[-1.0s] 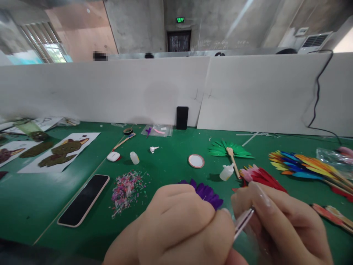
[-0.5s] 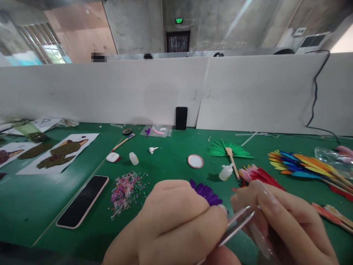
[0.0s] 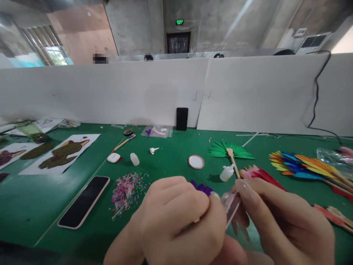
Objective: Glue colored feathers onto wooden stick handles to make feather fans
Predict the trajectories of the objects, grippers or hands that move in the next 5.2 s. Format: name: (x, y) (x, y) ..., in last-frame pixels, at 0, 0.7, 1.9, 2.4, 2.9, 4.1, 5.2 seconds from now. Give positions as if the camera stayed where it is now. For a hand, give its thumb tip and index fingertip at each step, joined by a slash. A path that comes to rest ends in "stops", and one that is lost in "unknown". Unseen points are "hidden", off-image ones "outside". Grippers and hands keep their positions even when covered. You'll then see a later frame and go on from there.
pink tweezers: (229, 213) hidden (195, 163) (199, 164) (200, 165) (192, 157) (173, 167)
white glue bottle with nozzle: (227, 174) (227, 174) (227, 174) (227, 174) (227, 174) (227, 174) (231, 167)
right hand: (236, 193)/(228, 208) (245, 173)/(244, 219) (227, 195)/(231, 177) (231, 183)/(230, 183) (239, 182)/(233, 182) (312, 170)/(318, 165) (229, 163)/(231, 141)

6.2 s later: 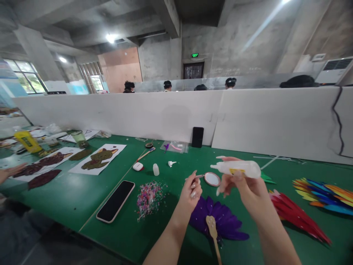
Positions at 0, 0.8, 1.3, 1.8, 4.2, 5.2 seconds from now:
pink tweezers: (195, 177) (196, 180) (197, 180) (208, 186) (218, 194) (218, 193)
white glue bottle with nozzle: (240, 169) (237, 170) (242, 177) (261, 177) hidden hidden
left hand: (196, 171)/(196, 182) (197, 174)/(198, 183) (198, 174)/(199, 183) (208, 181)/(210, 190) (218, 187)/(222, 193) (218, 188)/(220, 196)
right hand: (229, 171)/(222, 161) (233, 168)/(228, 164) (259, 165)/(246, 169) (269, 162)/(265, 175) unknown

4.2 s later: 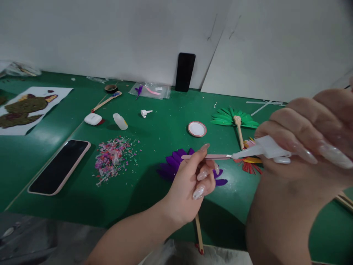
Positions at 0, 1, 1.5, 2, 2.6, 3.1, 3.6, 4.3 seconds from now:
pink tweezers: (206, 157) (206, 156) (206, 157) (201, 152) (181, 122) hidden (214, 180) (213, 178)
white glue bottle with nozzle: hidden hidden hidden hidden (255, 135) (227, 137) (233, 137) (238, 142)
left hand: (206, 147)/(214, 157) (205, 147)/(209, 161) (205, 148)/(207, 165) (201, 143)/(205, 161) (193, 110)/(199, 136) unknown

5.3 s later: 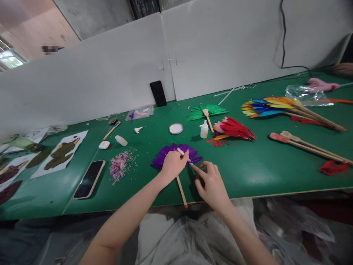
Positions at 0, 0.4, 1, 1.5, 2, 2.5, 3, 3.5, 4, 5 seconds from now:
pink tweezers: (184, 155) (184, 156) (184, 155) (184, 155) (181, 153) (178, 149) (176, 153) (165, 157) (158, 176) (167, 186)
left hand: (189, 151)/(184, 165) (189, 151)/(184, 166) (190, 151)/(183, 165) (188, 151)/(183, 165) (187, 149)/(183, 164) (184, 145)/(180, 161) (182, 147)/(178, 166) (171, 150)/(166, 169) (163, 169)/(159, 184) (171, 178)/(170, 196)
right hand: (199, 177)/(191, 166) (199, 180)/(193, 166) (196, 180)/(191, 166) (196, 180)/(191, 166) (196, 180)/(192, 166) (199, 183)/(193, 170) (188, 167)/(189, 163) (175, 171)/(176, 178) (186, 182)/(180, 187) (193, 180)/(191, 178)

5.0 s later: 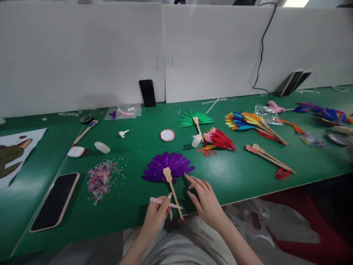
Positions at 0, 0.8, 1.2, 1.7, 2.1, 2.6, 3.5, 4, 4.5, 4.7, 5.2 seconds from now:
pink tweezers: (165, 203) (165, 203) (160, 185) (160, 189) (155, 191) (152, 187) (146, 187) (150, 187) (162, 177) (164, 178) (155, 190)
left hand: (171, 195)/(168, 213) (172, 196)/(168, 213) (164, 180)/(167, 194) (162, 182)/(163, 199) (158, 183)/(160, 197) (157, 181)/(157, 193) (150, 180)/(153, 192) (157, 179)/(157, 192) (165, 168)/(167, 186) (167, 170)/(168, 186) (161, 179)/(160, 200)
right hand: (190, 194)/(187, 191) (199, 192)/(195, 185) (253, 184)/(232, 192) (238, 184)/(234, 175) (220, 172)/(225, 170) (213, 167)/(217, 164) (207, 181)/(208, 163) (213, 172)/(208, 171) (188, 179)/(187, 172) (186, 179)/(182, 180) (177, 195)/(177, 204)

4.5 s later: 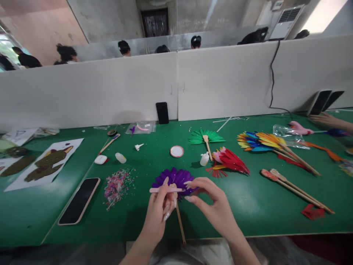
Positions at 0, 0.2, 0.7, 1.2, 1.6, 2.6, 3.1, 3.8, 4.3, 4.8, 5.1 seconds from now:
pink tweezers: (167, 190) (168, 192) (160, 202) (141, 198) (144, 186) (151, 183) (149, 182) (147, 186) stops
left hand: (170, 182)/(170, 200) (171, 184)/(171, 200) (166, 193)/(163, 214) (146, 190)/(145, 208) (152, 182)/(141, 198) (159, 179)/(164, 189) (171, 181)/(170, 187) (163, 180)/(169, 193) (182, 198)/(173, 198) (176, 190)/(174, 196) (180, 197)/(175, 198)
right hand: (189, 196)/(188, 188) (188, 196)/(184, 196) (179, 211)/(179, 220) (174, 205)/(176, 210) (176, 198)/(176, 207) (195, 177)/(169, 182) unknown

